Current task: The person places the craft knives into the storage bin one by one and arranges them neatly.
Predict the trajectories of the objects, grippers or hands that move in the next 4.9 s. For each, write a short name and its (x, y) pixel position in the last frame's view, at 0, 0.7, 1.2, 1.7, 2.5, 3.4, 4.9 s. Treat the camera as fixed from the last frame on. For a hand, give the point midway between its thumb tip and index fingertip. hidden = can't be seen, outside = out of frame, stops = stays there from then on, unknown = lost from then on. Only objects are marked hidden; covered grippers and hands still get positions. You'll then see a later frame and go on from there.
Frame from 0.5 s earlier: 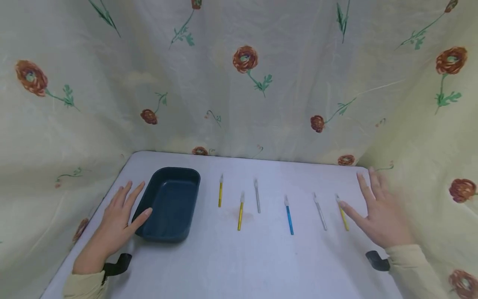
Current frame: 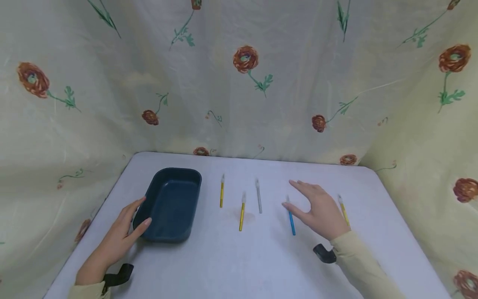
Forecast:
right hand: (290, 190) (246, 184) (233, 179) (227, 180) (226, 182) (227, 181) (226, 176)

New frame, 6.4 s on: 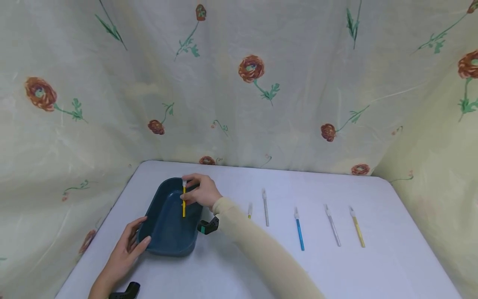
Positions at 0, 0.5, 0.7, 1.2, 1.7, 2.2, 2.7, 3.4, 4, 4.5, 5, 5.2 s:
gold craft knife: (184, 199) (175, 206) (175, 208) (172, 213) stops
right hand: (191, 185) (183, 192) (183, 194) (181, 199) (181, 199) (180, 199) (180, 197) (180, 185) (196, 185) (223, 194) (246, 198) (250, 201)

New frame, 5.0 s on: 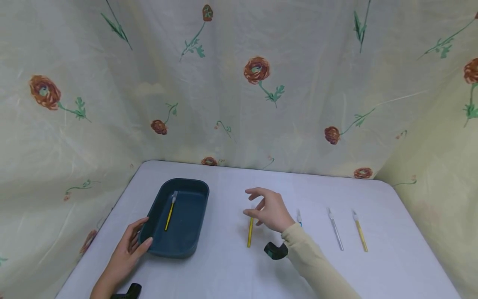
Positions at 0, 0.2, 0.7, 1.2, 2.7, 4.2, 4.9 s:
gold craft knife: (250, 228) (250, 228) (250, 228) (253, 227) (260, 230) (258, 222) (252, 220)
right hand: (249, 199) (253, 203) (256, 210) (254, 212) (254, 213) (250, 206) (248, 203)

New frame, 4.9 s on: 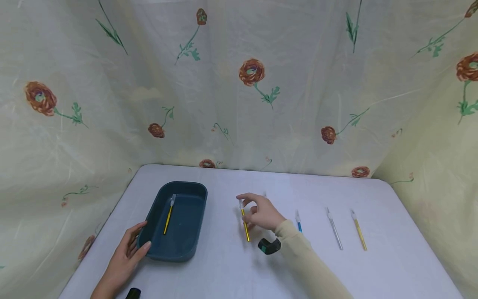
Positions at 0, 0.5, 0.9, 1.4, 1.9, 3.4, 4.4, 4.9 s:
gold craft knife: (244, 220) (237, 216) (230, 211) (212, 205) (191, 205) (174, 211) (174, 216) (174, 216)
right hand: (246, 205) (238, 199) (231, 194) (216, 188) (197, 190) (183, 197) (182, 201) (182, 201)

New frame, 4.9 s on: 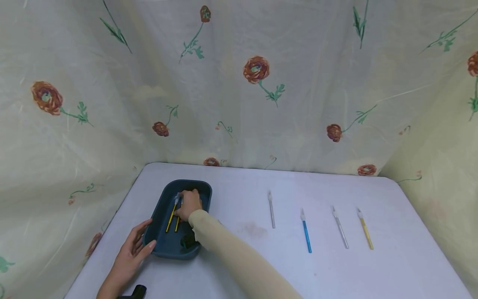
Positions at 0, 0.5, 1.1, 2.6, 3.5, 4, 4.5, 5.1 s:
right hand: (186, 200) (187, 198) (183, 196) (211, 201) (246, 207) (262, 201) (272, 195) (272, 194)

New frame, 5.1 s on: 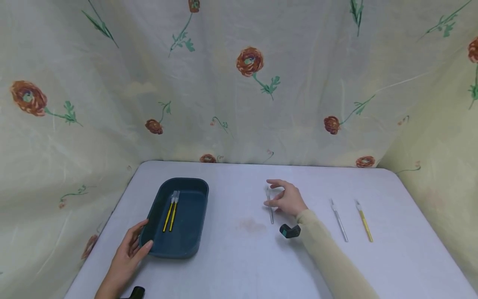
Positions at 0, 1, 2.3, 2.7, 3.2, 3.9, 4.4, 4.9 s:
silver craft knife: (270, 205) (272, 205) (274, 206) (274, 205) (270, 203) (261, 202) (249, 206) (231, 205)
right hand: (270, 190) (268, 191) (269, 192) (270, 190) (267, 187) (258, 184) (248, 184) (233, 183)

